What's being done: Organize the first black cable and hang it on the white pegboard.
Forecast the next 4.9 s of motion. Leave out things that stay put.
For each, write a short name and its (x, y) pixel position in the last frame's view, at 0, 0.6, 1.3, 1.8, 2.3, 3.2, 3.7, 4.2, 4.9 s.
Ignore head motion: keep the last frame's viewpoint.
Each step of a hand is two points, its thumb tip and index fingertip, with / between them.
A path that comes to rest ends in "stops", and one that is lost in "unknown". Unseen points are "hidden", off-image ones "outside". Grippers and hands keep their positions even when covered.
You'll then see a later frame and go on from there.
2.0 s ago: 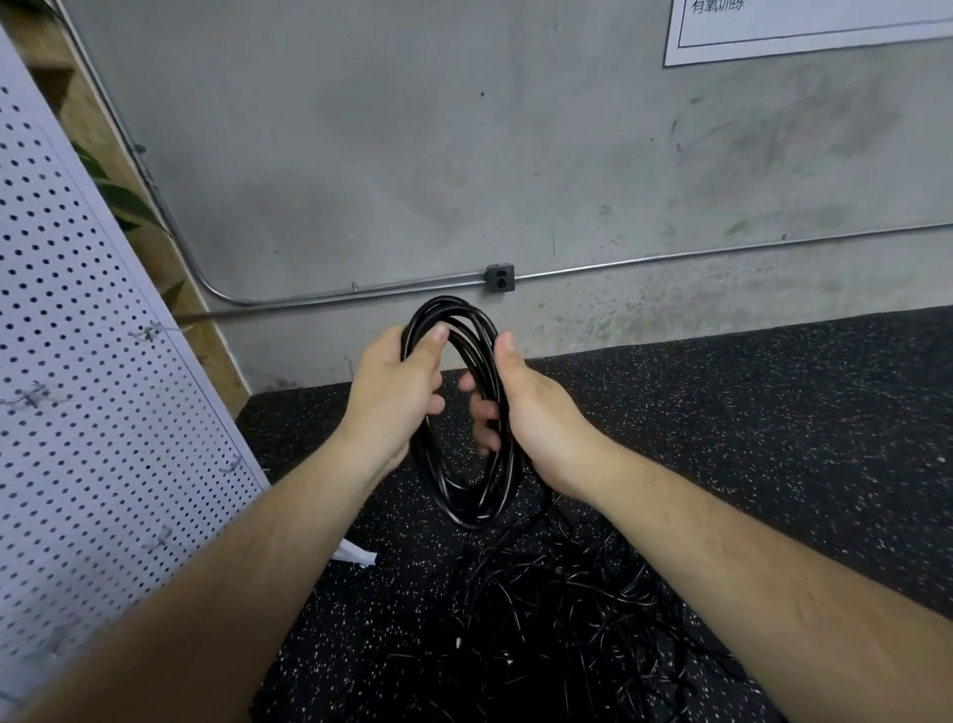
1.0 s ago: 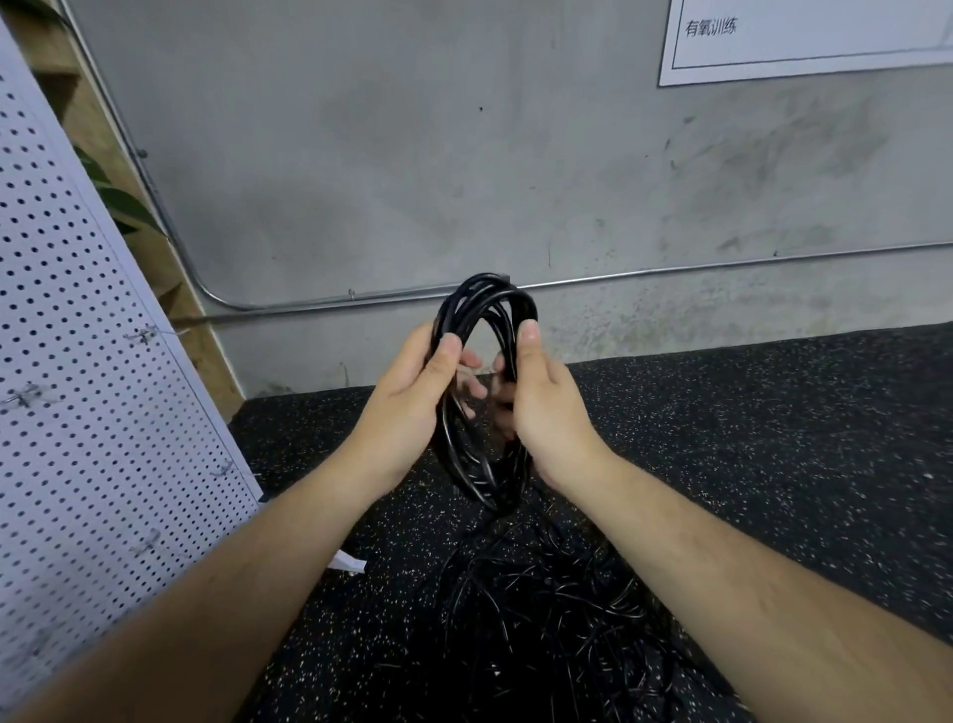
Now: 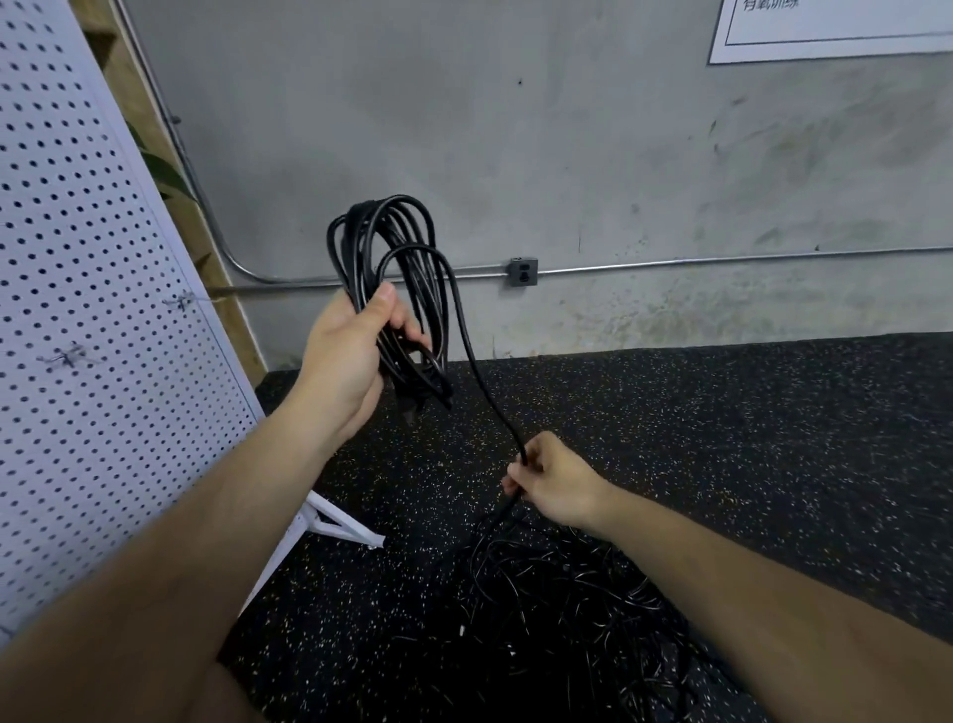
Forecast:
black power cable: (396, 301) (433, 321) (492, 342) (514, 391) (452, 316) (441, 315) (523, 363) (477, 349) (467, 321)
left hand: (393, 290)/(396, 300) (443, 321)/(444, 334) (476, 322)/(469, 338) (515, 362)/(518, 367) (425, 278)/(432, 286) (456, 325)/(456, 316) (515, 330)/(519, 341) (461, 324)/(456, 321) (430, 271)/(443, 280)
right hand: (511, 463)/(516, 463) (517, 450)/(484, 442) (580, 367)/(587, 361) (585, 328)/(574, 325) (539, 434)/(539, 449) (543, 403)/(502, 398) (539, 352)/(574, 353) (603, 347)/(592, 364) (560, 423)/(559, 443)

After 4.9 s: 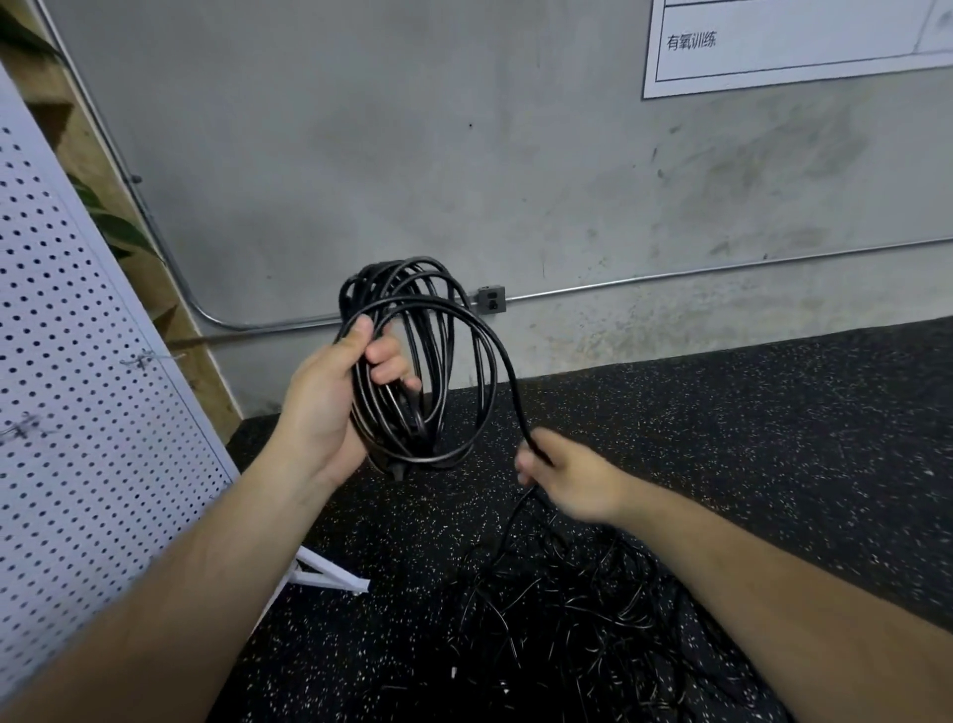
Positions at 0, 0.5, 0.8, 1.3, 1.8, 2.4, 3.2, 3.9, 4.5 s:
black power cable: (417, 361) (368, 357) (379, 359) (469, 419) (476, 404) (483, 437) (490, 486) (502, 461) (502, 421)
left hand: (374, 318)/(386, 326) (356, 322)/(360, 337) (393, 339)/(388, 346) (480, 384)/(478, 406) (462, 373)/(452, 380) (477, 389)/(446, 421) (485, 466)/(510, 457) (456, 452)/(470, 428) (456, 455)/(465, 443)
right hand: (520, 451)/(521, 470) (500, 450)/(497, 453) (509, 494)/(452, 470) (466, 423)/(503, 400) (546, 365)/(553, 381) (484, 431)/(480, 405) (518, 462)/(468, 398) (508, 402)/(523, 407) (519, 352)/(523, 318)

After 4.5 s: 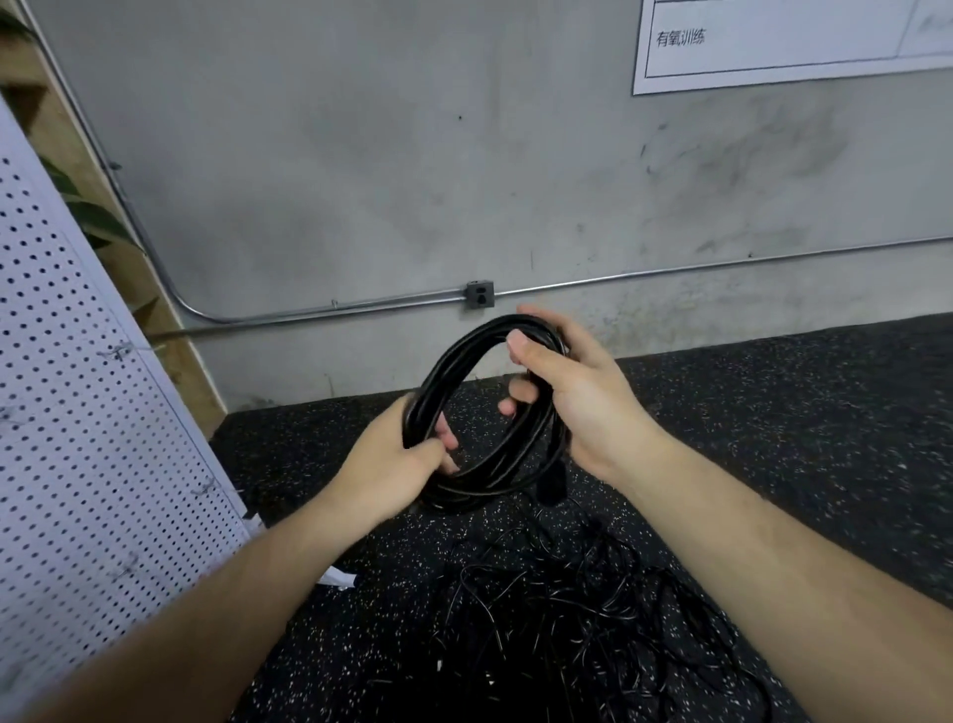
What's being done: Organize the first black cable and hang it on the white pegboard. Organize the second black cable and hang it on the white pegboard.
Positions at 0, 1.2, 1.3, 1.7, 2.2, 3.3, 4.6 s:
black power cable: (487, 413) (435, 422) (435, 422) (409, 423) (118, 375) outside hidden
left hand: (441, 447)/(450, 436) (423, 337)/(420, 355) (425, 347)/(415, 355) (403, 344)/(397, 328) (77, 309)/(12, 221) outside (426, 602)/(419, 568)
right hand: (503, 344)/(508, 310) (474, 354)/(451, 380) (470, 355)/(448, 369) (441, 342)/(402, 401) (158, 258)/(133, 215) outside (432, 632)/(435, 569)

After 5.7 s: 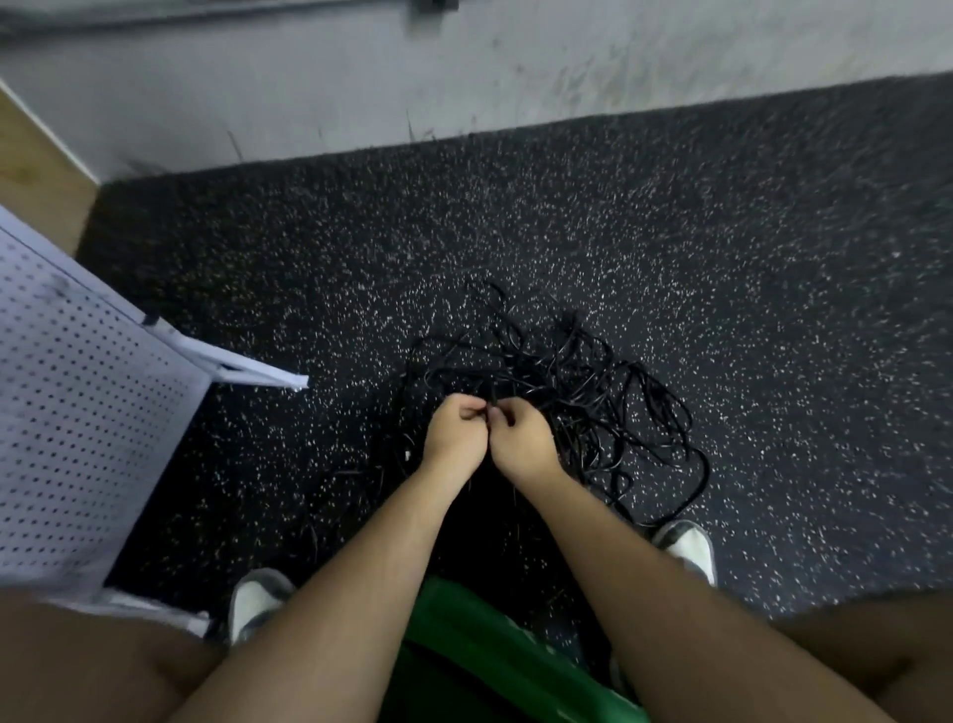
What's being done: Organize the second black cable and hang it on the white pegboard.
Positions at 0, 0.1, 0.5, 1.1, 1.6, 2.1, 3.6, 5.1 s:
black power cable: (487, 408) (484, 361) (447, 106) (348, 134) (413, 105) (420, 86) (508, 119) (478, 123)
left hand: (475, 419)/(486, 404) (471, 364)/(483, 350) outside outside outside outside (481, 214)/(505, 182) (484, 181)/(506, 172)
right hand: (496, 411)/(493, 411) (494, 352)/(492, 350) (561, 56)/(560, 112) (426, 211)/(451, 133) (395, 312)/(391, 263) (372, 236)/(391, 208) (462, 5)/(437, 48) outside

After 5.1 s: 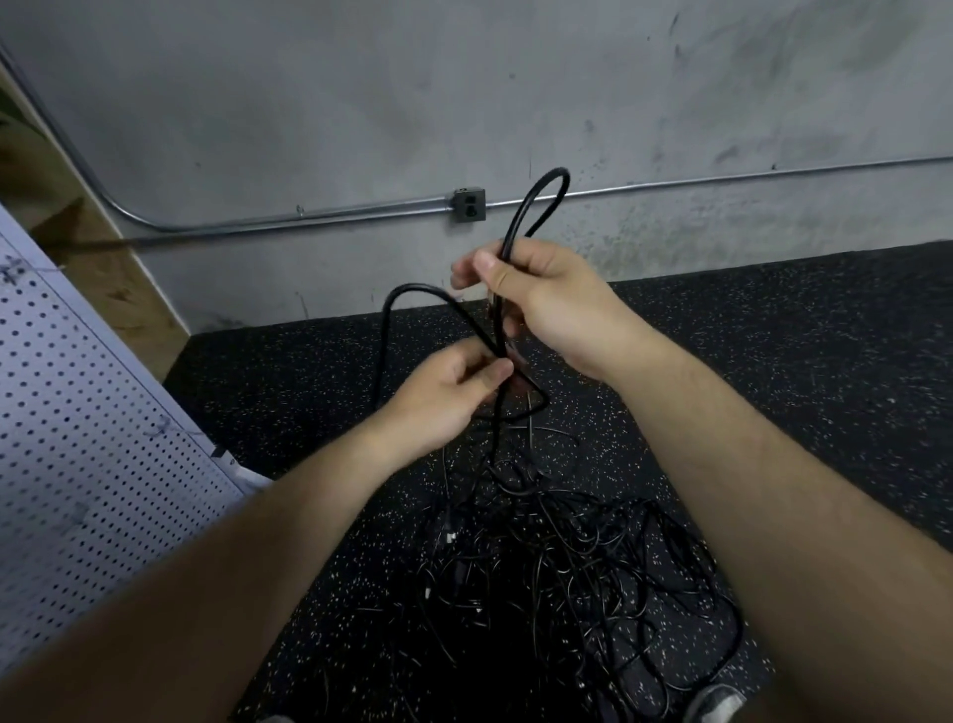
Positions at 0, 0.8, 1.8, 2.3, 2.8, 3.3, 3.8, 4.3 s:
black power cable: (499, 335) (501, 365) (469, 339) (539, 325) (530, 343) (513, 377) (529, 364) (503, 297)
left hand: (503, 366)/(518, 361) (396, 295)/(410, 298) (465, 284)/(446, 285) (380, 349)/(377, 335) (475, 345)/(477, 386) (394, 330)/(369, 359) (383, 342)/(375, 367) (510, 401)/(494, 338)
right hand: (480, 256)/(460, 271) (560, 255)/(550, 261) (470, 385)/(488, 384) (560, 251)/(563, 263) (551, 242)/(553, 248) (651, 269)/(645, 241) (650, 263)/(639, 210) (596, 227)/(608, 186)

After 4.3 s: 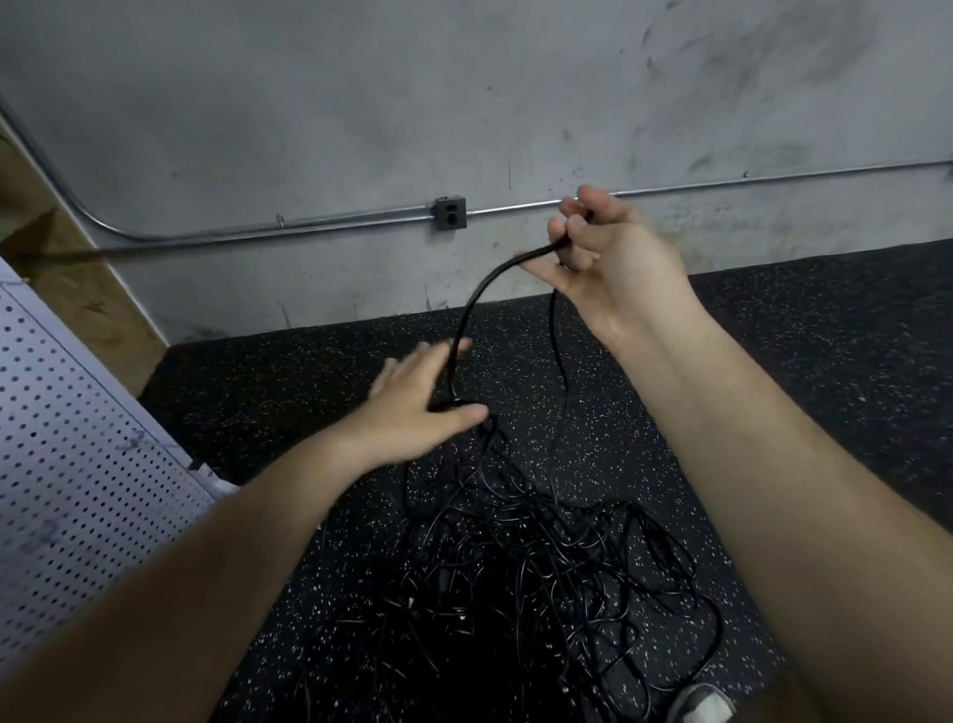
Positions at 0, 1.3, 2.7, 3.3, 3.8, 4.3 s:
black power cable: (474, 306) (443, 259) (426, 240) (433, 297) (472, 368) (432, 365)
left hand: (483, 408)/(467, 346) (418, 346)/(427, 369) (334, 308)/(343, 290) (377, 327)/(387, 306) (401, 302)/(419, 304) (420, 301)/(430, 304)
right hand: (561, 236)/(570, 196) (495, 271)/(470, 236) (514, 303)/(492, 277) (505, 331)/(464, 336) (457, 399)/(435, 418) (385, 418)/(434, 270)

